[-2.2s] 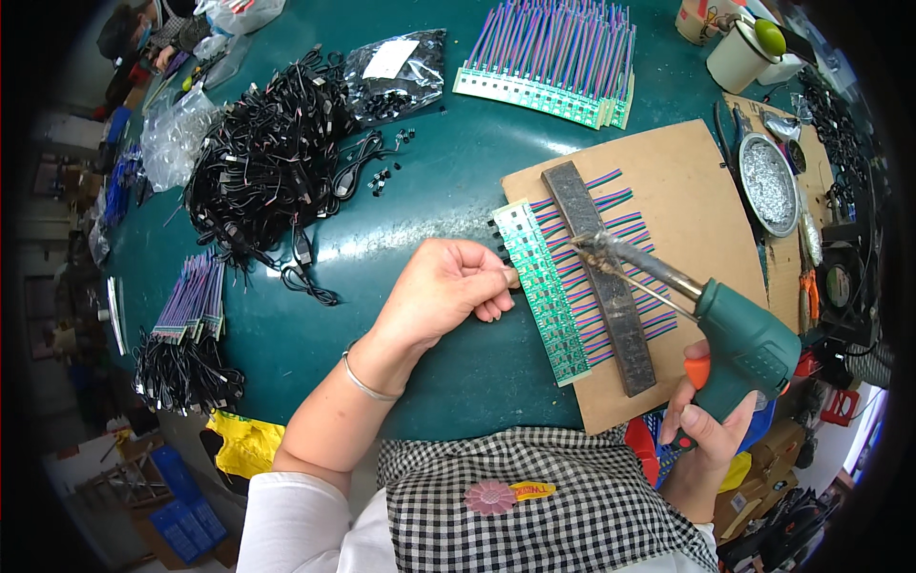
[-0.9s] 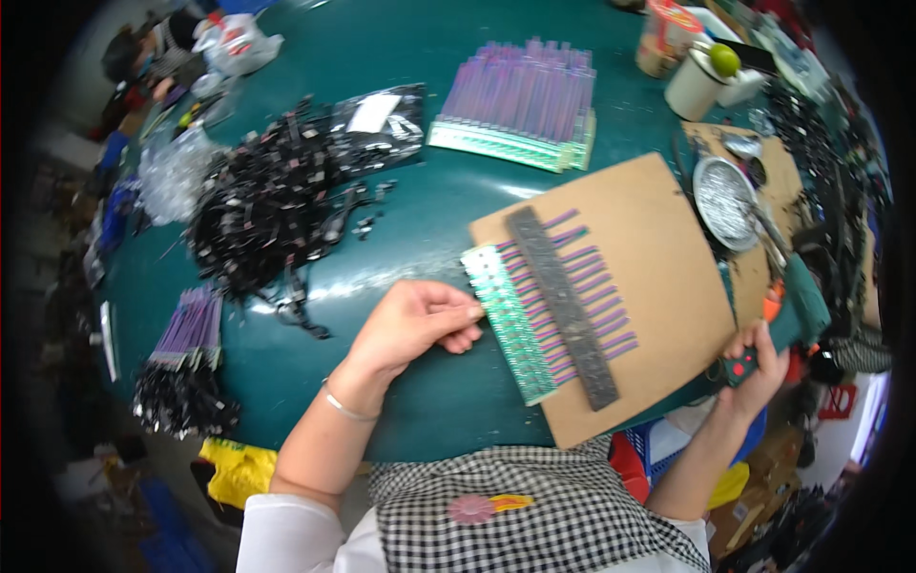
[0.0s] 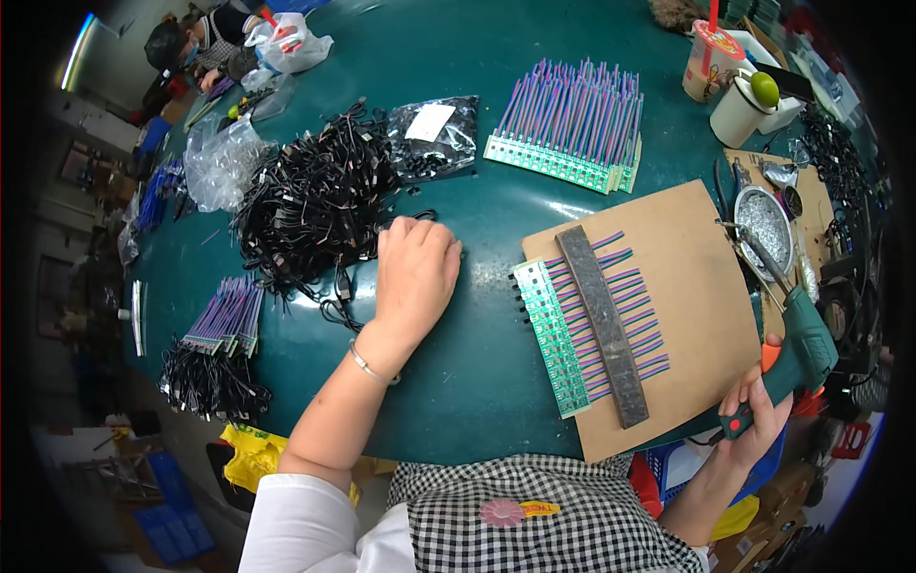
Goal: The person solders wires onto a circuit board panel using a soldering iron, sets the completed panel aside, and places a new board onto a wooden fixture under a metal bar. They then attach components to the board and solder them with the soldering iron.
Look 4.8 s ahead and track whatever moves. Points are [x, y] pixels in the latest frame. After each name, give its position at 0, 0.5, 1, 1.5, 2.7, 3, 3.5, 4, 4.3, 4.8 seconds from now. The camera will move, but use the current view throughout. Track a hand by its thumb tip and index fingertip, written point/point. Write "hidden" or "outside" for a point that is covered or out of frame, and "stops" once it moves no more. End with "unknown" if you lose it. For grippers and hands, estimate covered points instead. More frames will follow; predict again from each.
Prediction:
small black component: hidden hidden [577, 382] [580, 418] hidden hidden [531, 332] stops
left hand: [459, 248]/[449, 248] [458, 261]/[451, 254] [567, 409]/[569, 382] [569, 433]/[563, 417] unknown
right hand: [759, 376]/[772, 334] [721, 392]/[735, 334] [600, 412]/[623, 362] [588, 425]/[617, 359] [640, 456]/[656, 408] [637, 458]/[651, 413] [653, 454]/[675, 392] [641, 461]/[657, 409] [680, 444]/[694, 392] [785, 357]/[793, 329]

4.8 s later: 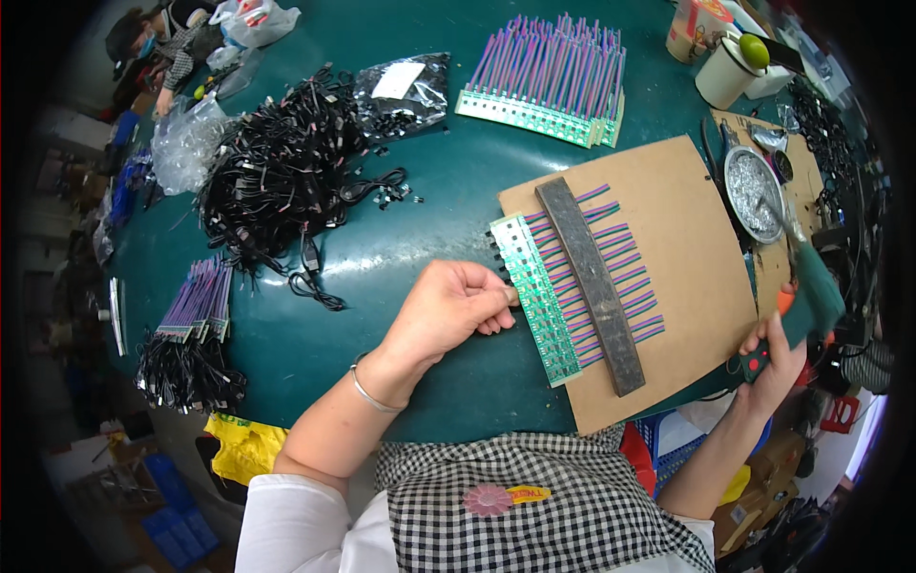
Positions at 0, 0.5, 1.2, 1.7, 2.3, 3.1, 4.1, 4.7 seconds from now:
small black component: hidden hidden [544, 303] [609, 403] [546, 365] [519, 307] stops
left hand: [512, 294]/[512, 304] [420, 204]/[415, 193] [522, 319]/[531, 303] [591, 430]/[606, 424] [539, 365]/[542, 364] [519, 307]/[514, 317] stops
right hand: [783, 320]/[789, 292] [768, 327]/[778, 293] [674, 368]/[690, 299] [610, 407]/[626, 330] [597, 411]/[625, 339] [649, 439]/[666, 377] [658, 432]/[672, 375] [661, 428]/[672, 379]

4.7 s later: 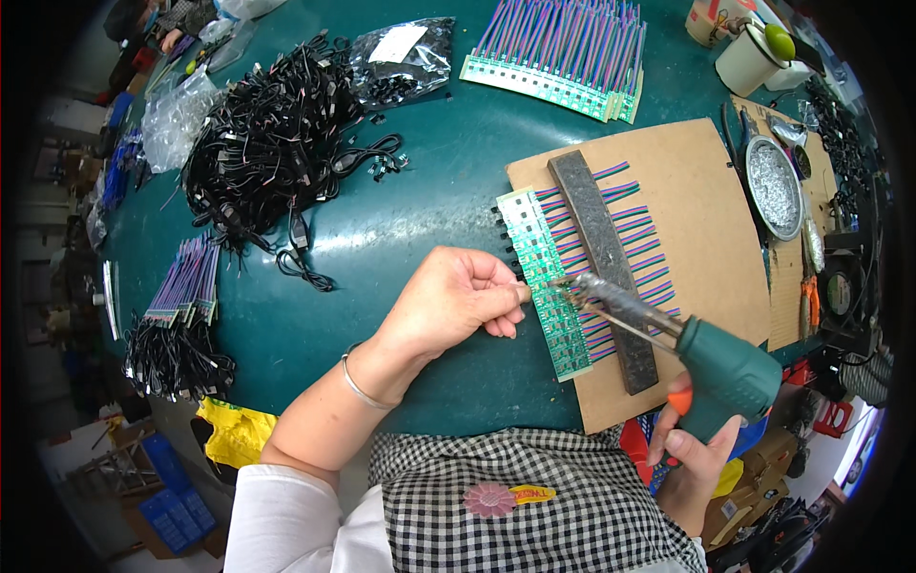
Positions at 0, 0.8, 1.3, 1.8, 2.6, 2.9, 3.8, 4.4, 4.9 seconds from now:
small black component: hidden hidden hidden hidden hidden hidden [547, 315] [588, 383] [529, 325]
left hand: [525, 291]/[519, 302] [521, 291]/[518, 300] [522, 292]/[517, 300] [523, 290]/[517, 298] [444, 239]/[449, 229] [379, 154]/[377, 144] [540, 315]/[545, 329] [575, 391]/[580, 381] [524, 330]/[529, 333]
right hand: [669, 432]/[682, 378] [657, 438]/[676, 374] [682, 433]/[704, 362] [690, 426]/[706, 357] [797, 331]/[807, 302] [782, 335]/[792, 299] [636, 376]/[673, 296] [601, 388]/[624, 354] [644, 406]/[687, 331]

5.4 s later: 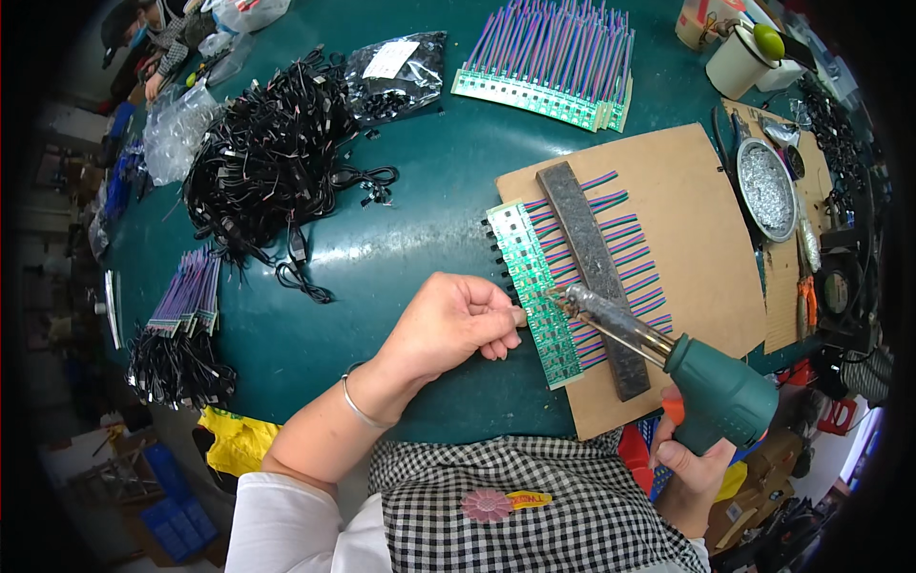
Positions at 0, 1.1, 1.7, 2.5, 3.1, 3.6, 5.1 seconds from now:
small black component: hidden hidden hidden hidden hidden [374, 214] [588, 427]
right hand: [658, 450]/[682, 385] [657, 450]/[675, 391] [670, 446]/[686, 388] [798, 336]/[802, 302] [770, 344]/[782, 306] [762, 362]/[778, 316] [595, 427]/[632, 350]

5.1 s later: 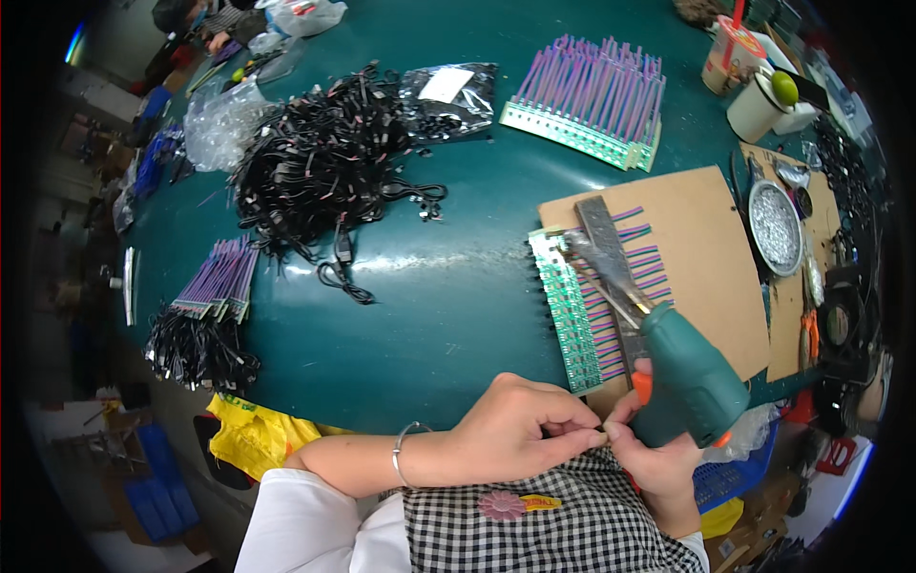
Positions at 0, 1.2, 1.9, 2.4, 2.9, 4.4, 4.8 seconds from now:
small black component: [605, 433] [561, 337] [561, 337] [561, 337] [560, 337] [563, 345] [563, 345]
left hand: [592, 441]/[594, 427] [551, 341]/[547, 350] [552, 342]/[548, 349] [552, 341]/[549, 348] [552, 340]/[548, 348] [428, 227]/[413, 216] [428, 232]/[428, 231]
right hand: [611, 435]/[649, 364] [659, 471]/[679, 419] [654, 471]/[671, 425] [653, 469]/[672, 419] [698, 454]/[709, 402] [741, 414]/[771, 366] [715, 430]/[742, 372]

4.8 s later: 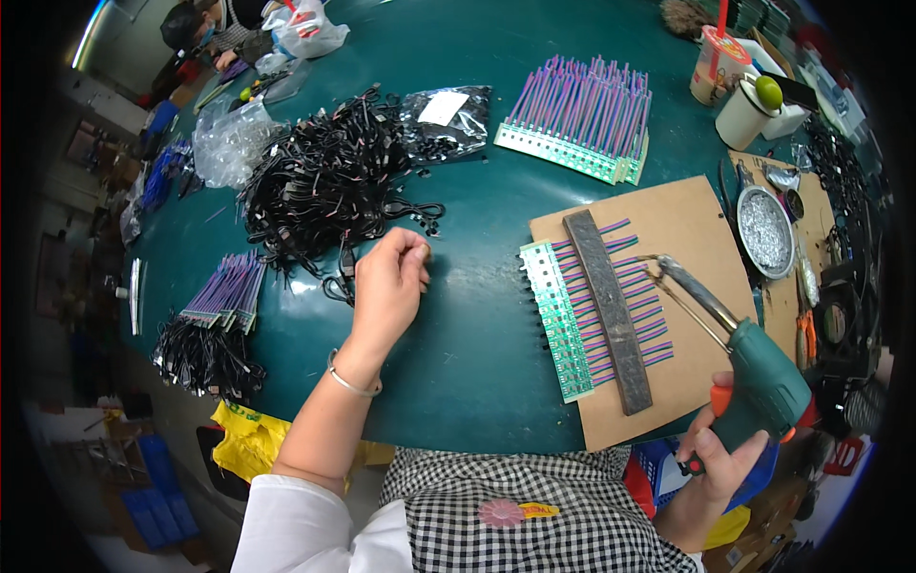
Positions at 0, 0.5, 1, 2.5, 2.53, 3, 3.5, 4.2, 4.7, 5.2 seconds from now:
small black component: [426, 251] [508, 319] [539, 367] [546, 360] [547, 360] [547, 359] [546, 359] [544, 359] [537, 361] hidden
left hand: [423, 248]/[423, 247] [497, 318]/[498, 306] [528, 366]/[526, 356] [544, 359]/[541, 366] stops
right hand: [706, 428]/[732, 372] [668, 417]/[693, 362] [656, 429]/[685, 370] [657, 479]/[686, 421] [657, 480]/[685, 423] [644, 478]/[663, 437] [654, 480]/[673, 431] [669, 475]/[691, 416] [790, 410]/[798, 359] [778, 376]/[792, 346]

